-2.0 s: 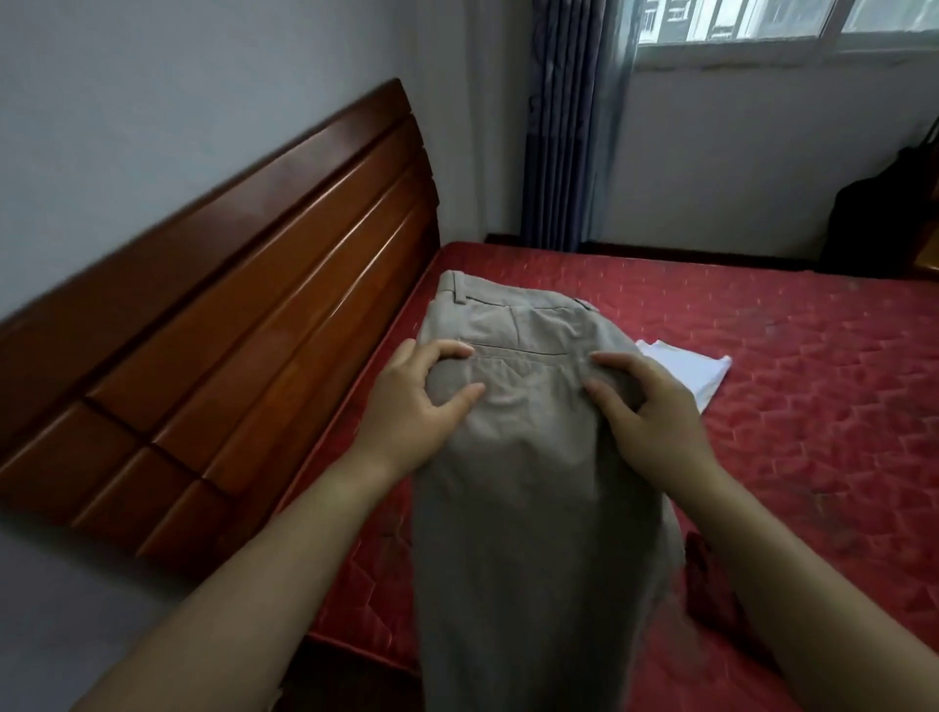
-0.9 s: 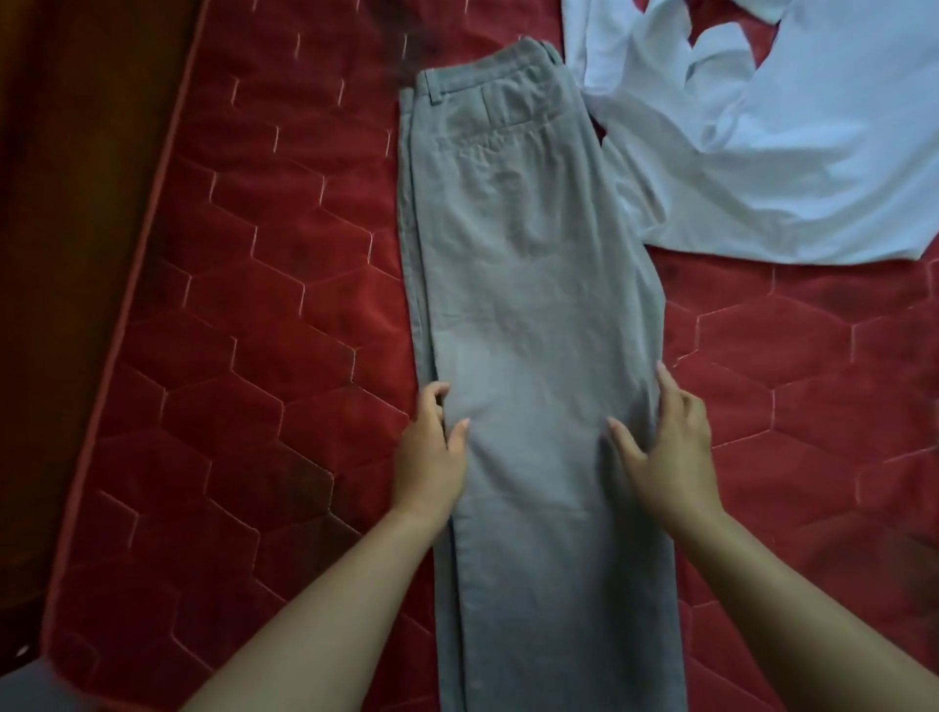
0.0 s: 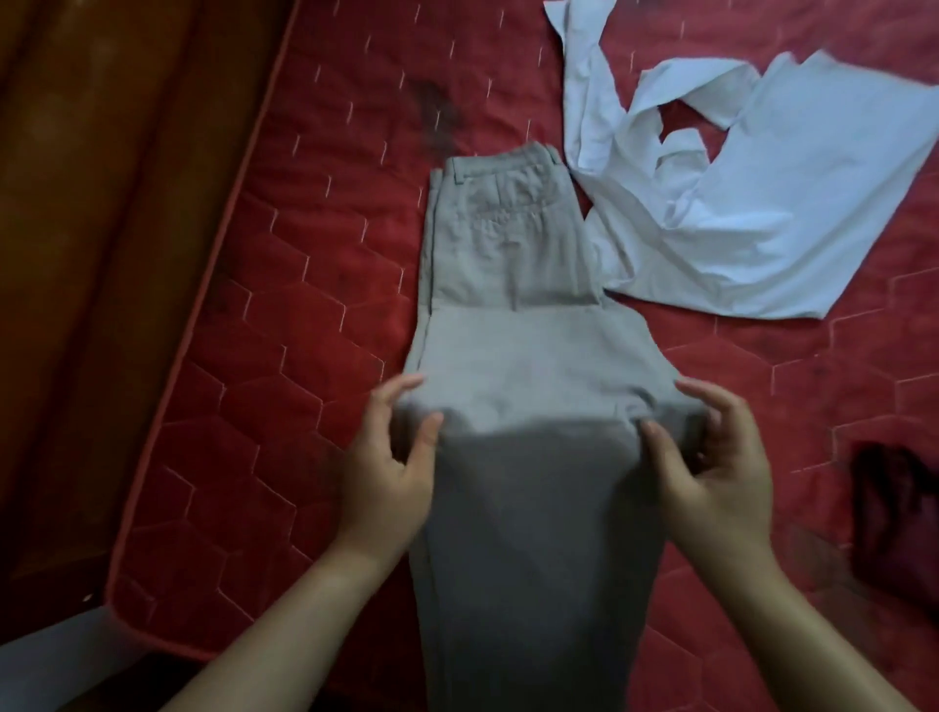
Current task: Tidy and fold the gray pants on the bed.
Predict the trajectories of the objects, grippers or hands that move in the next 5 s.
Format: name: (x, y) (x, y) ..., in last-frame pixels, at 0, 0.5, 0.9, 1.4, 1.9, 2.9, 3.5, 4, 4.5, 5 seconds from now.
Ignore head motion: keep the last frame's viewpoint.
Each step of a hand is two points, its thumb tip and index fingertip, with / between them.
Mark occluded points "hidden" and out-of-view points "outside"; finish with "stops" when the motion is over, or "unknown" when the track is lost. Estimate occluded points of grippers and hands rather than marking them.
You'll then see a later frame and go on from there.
gray pants: (540, 426) (507, 362) (500, 334) (502, 249) (506, 282) (501, 456) (494, 429) (500, 390) (505, 380) (506, 383)
left hand: (440, 410)/(430, 372) (441, 362)/(409, 328) (438, 323)/(414, 318) (415, 231)/(403, 227) (454, 252)/(411, 231) (450, 396)/(417, 383) (435, 355)/(406, 310) (440, 294)/(426, 269) (442, 276)/(424, 259) (447, 284)/(421, 274)
right hand: (639, 418)/(673, 385) (572, 349)/(592, 319) (539, 309)/(564, 293) (605, 218)/(609, 225) (546, 235)/(591, 198) (549, 382)/(576, 360) (575, 346)/(576, 352) (563, 302)/(593, 264) (543, 280)/(553, 245) (543, 277)/(564, 260)

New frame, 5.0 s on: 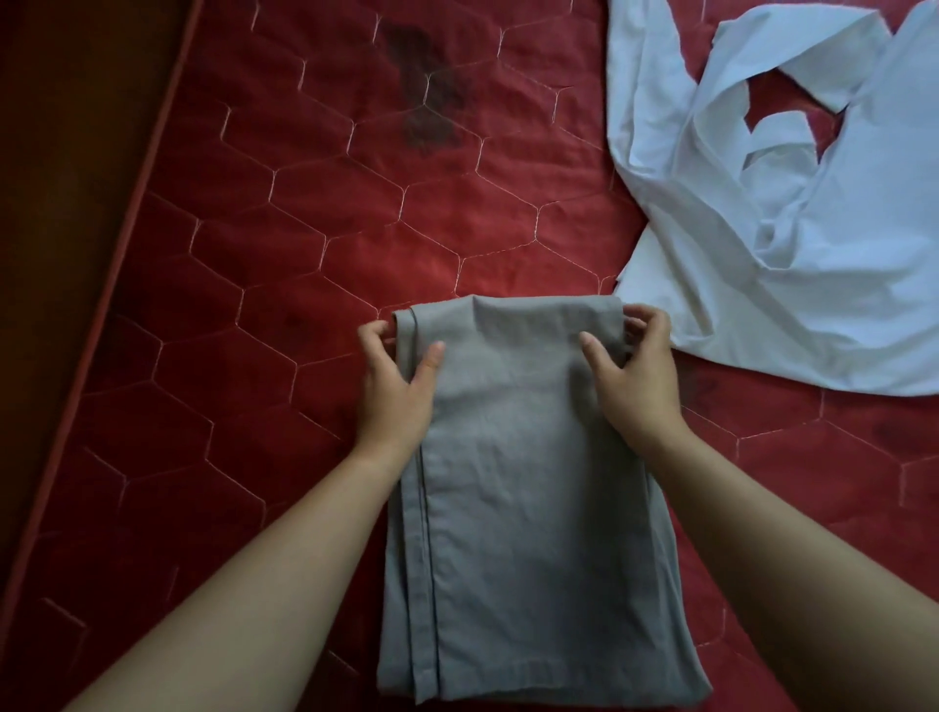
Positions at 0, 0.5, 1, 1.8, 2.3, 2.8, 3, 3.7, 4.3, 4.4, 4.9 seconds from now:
gray pants: (528, 499) (524, 505) (532, 537) (527, 636) (534, 604) (536, 603) (539, 599) outside outside outside outside
left hand: (441, 344)/(403, 329) (440, 472)/(384, 454) (444, 581)/(397, 533) (464, 645)/(422, 568) (507, 509)/(500, 445) (494, 413)/(474, 372) (496, 415)/(477, 393) outside (474, 670)/(414, 605) (473, 679)/(423, 615) outside/(433, 706)
right hand: (582, 334)/(613, 309) (606, 463)/(661, 427) (632, 558)/(682, 522) (599, 617)/(635, 553) (551, 493)/(550, 440) (591, 548)/(595, 489) (602, 556)/(616, 492) (645, 598)/(632, 534) (616, 663)/(640, 591) (622, 680)/(654, 601) outside/(675, 703)

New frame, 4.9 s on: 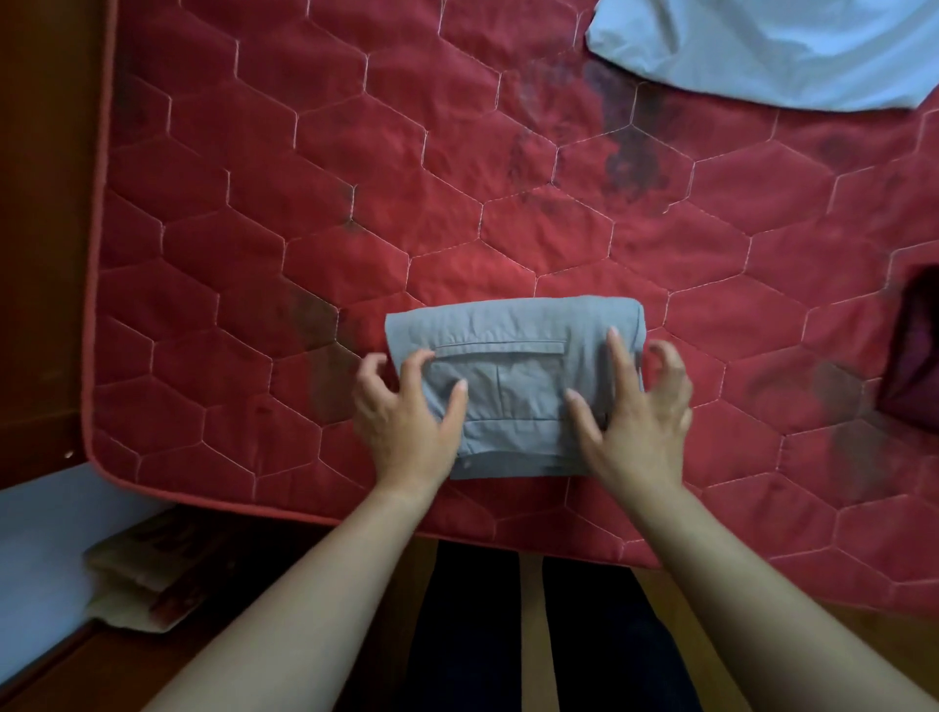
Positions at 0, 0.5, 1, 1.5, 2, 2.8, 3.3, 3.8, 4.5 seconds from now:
left hand: (460, 384)/(430, 353) (504, 341)/(476, 301) (472, 343)/(420, 313) (468, 331)/(406, 295) unknown
right hand: (571, 389)/(613, 328) (543, 332)/(558, 291) (553, 350)/(595, 296) (572, 333)/(612, 287) unknown

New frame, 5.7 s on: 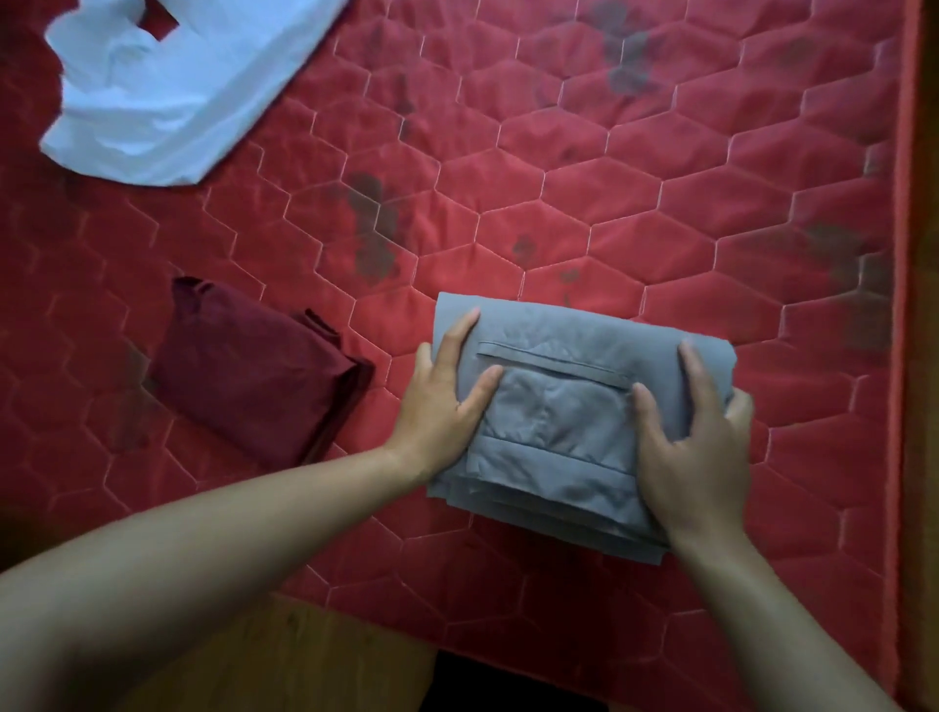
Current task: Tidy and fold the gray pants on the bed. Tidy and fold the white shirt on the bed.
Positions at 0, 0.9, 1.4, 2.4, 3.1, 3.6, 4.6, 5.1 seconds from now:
gray pants: (572, 423) (630, 399) stops
white long-sleeved shirt: (176, 88) (176, 88) (176, 88) (182, 155) (176, 177) (214, 190) hidden hidden
left hand: (497, 365)/(474, 307) (237, 287)/(230, 237) (57, 194)/(58, 174) (118, 225)/(126, 218) (89, 232)/(94, 216) (136, 175)/(138, 170) unknown
right hand: (639, 387)/(689, 342) (285, 298)/(327, 240) (113, 204)/(137, 178) (187, 228)/(199, 212) (151, 177)/(176, 174) (201, 208)/(210, 186) unknown

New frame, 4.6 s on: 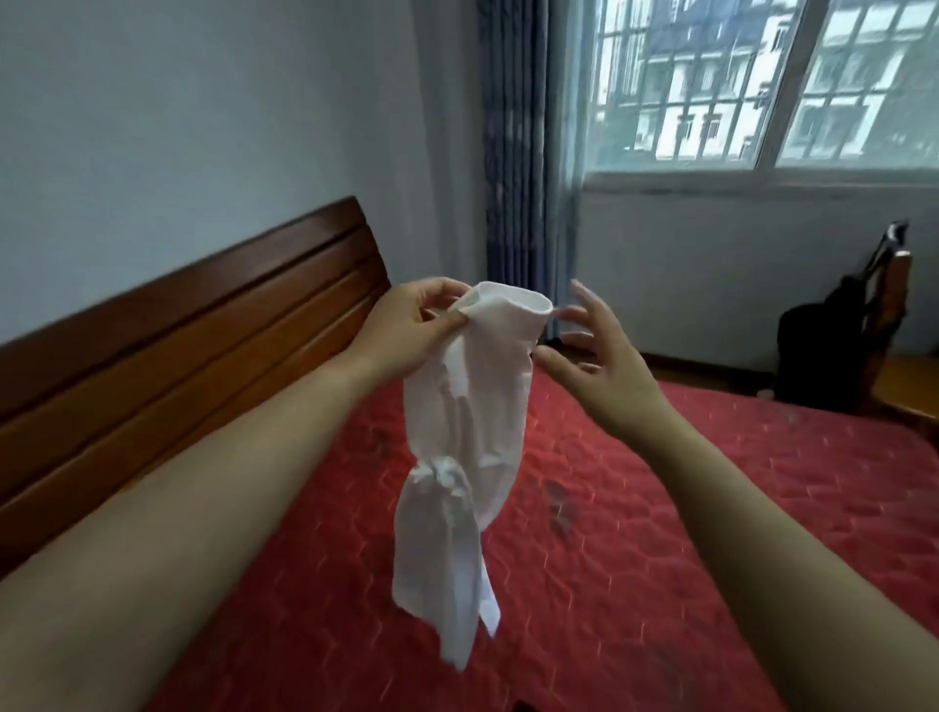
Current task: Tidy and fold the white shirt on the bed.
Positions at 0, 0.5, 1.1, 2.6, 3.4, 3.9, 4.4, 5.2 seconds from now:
white long-sleeved shirt: (462, 448) (433, 527) (480, 479) outside (370, 587) (422, 621) (433, 628) (411, 587)
left hand: (476, 306)/(480, 300) (418, 355)/(423, 351) (434, 428)/(433, 434) (21, 698)/outside (330, 483)/(335, 477) (380, 581)/(381, 565) (381, 607)/(371, 588) (310, 527)/(316, 515)
right hand: (532, 345)/(566, 276) (430, 346)/(427, 343) (532, 332)/(528, 334) (190, 645)/(194, 617) (453, 439)/(472, 425) (432, 598)/(450, 581) (411, 620)/(434, 604) (359, 562)/(377, 551)

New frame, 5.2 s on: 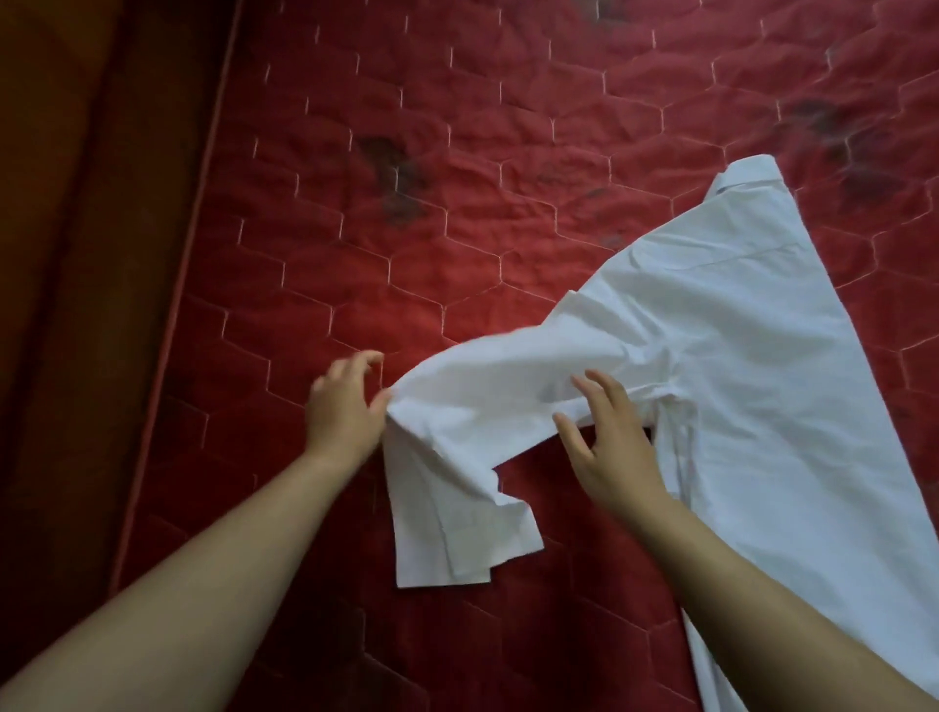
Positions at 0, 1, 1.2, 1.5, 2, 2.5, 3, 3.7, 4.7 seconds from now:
white long-sleeved shirt: (748, 426) (720, 401) (716, 396) (707, 399) (624, 394) (706, 423) (715, 409) (717, 382) (638, 365)
left hand: (388, 389)/(381, 360) (384, 439)/(381, 418) (404, 456)/(378, 424) (394, 450)/(382, 431) (320, 490)/(319, 453) (498, 373)/(475, 346) (536, 298)/(534, 281) (629, 326)/(628, 283) (366, 438)/(345, 429)
right hand: (558, 416)/(573, 377) (550, 416)/(560, 385) (526, 415)/(535, 385) (526, 414)/(533, 385) (423, 466)/(437, 409) (581, 412)/(593, 372) (645, 444)/(630, 412) (710, 370)/(719, 323) (492, 442)/(497, 393)

